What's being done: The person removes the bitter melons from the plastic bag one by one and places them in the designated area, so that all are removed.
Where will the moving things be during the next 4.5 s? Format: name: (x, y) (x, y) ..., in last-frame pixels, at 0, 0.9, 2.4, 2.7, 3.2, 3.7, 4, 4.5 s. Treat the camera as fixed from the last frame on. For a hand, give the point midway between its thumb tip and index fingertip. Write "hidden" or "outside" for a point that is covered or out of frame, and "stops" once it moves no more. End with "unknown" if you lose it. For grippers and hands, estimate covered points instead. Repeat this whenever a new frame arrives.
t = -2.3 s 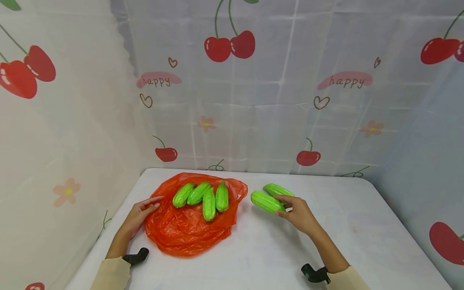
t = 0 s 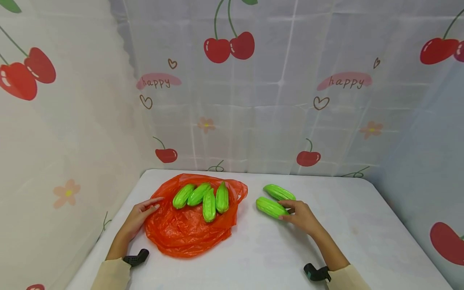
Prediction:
right hand: (280, 211) (283, 208) (269, 209) (264, 211) (248, 214) (239, 214) (233, 214) (225, 212)

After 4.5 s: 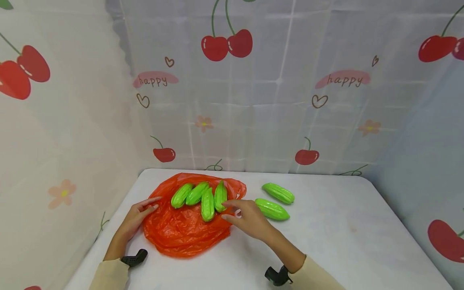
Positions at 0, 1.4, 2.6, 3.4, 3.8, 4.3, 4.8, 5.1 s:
right hand: (223, 211) (212, 204) (207, 209) (207, 210) (206, 209) (207, 206) stops

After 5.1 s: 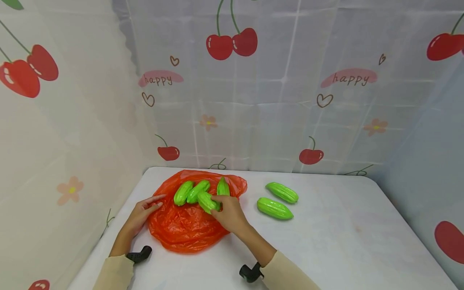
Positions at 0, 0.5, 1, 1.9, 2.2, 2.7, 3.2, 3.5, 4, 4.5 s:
green bitter melon: (208, 203) (209, 205) (218, 205) (227, 203) (231, 200) (240, 195) (248, 191) (252, 190) (259, 186) (268, 183)
right hand: (212, 204) (215, 207) (226, 207) (237, 205) (241, 203) (251, 197) (259, 192) (263, 191) (269, 187) (279, 184)

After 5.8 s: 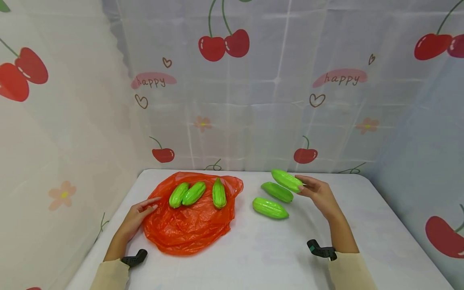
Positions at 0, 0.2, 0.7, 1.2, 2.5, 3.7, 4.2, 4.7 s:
green bitter melon: (288, 180) (291, 182) (299, 186) (304, 189) stops
right hand: (298, 181) (302, 182) (309, 185) (314, 189) (313, 194) (318, 190) (321, 182) (312, 178)

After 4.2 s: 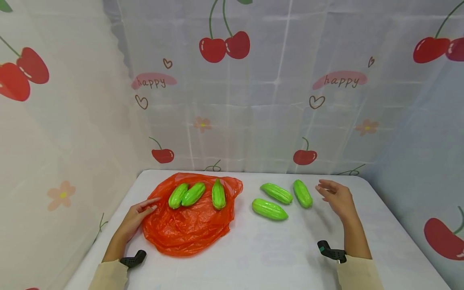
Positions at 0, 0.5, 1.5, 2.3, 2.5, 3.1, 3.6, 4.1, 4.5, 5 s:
right hand: (320, 183) (311, 179) (300, 175) (287, 178) (284, 180) (265, 184) (240, 192) (224, 190) (221, 187) (219, 189)

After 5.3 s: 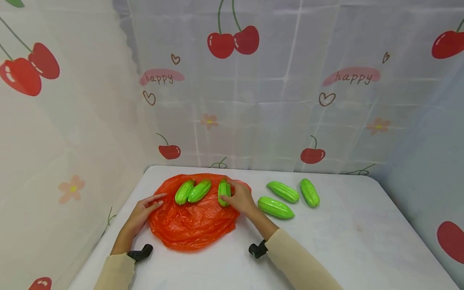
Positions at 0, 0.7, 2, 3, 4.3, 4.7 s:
green bitter melon: (224, 193) (225, 191) (223, 191) (222, 197) (239, 212) (247, 217)
right hand: (225, 189) (225, 191) (225, 192) (226, 198) (247, 213) (255, 218)

